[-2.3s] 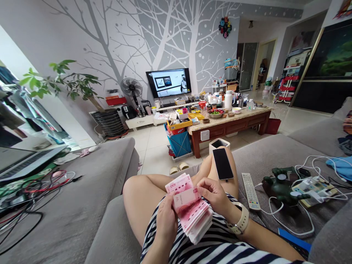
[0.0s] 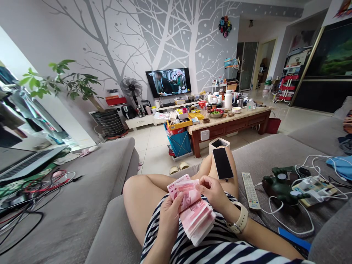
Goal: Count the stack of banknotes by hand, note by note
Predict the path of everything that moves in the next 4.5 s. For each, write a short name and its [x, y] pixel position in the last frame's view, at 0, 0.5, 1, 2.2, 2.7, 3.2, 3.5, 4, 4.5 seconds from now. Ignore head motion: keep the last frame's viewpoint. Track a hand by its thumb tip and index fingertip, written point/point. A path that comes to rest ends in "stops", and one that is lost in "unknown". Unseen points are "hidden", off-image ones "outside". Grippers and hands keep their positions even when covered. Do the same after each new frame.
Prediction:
stack of pink banknotes: [192, 210] [192, 209] [193, 209] [194, 213] [196, 213] [196, 213] [196, 212] [194, 211] [194, 217]
left hand: [184, 193]/[186, 190] [176, 192]/[181, 192] [179, 192]/[184, 192] [185, 193]/[189, 191] [184, 193]/[191, 193] [184, 192]/[188, 197] [184, 192]/[189, 197] [182, 189]/[186, 193] [179, 188]/[186, 191]

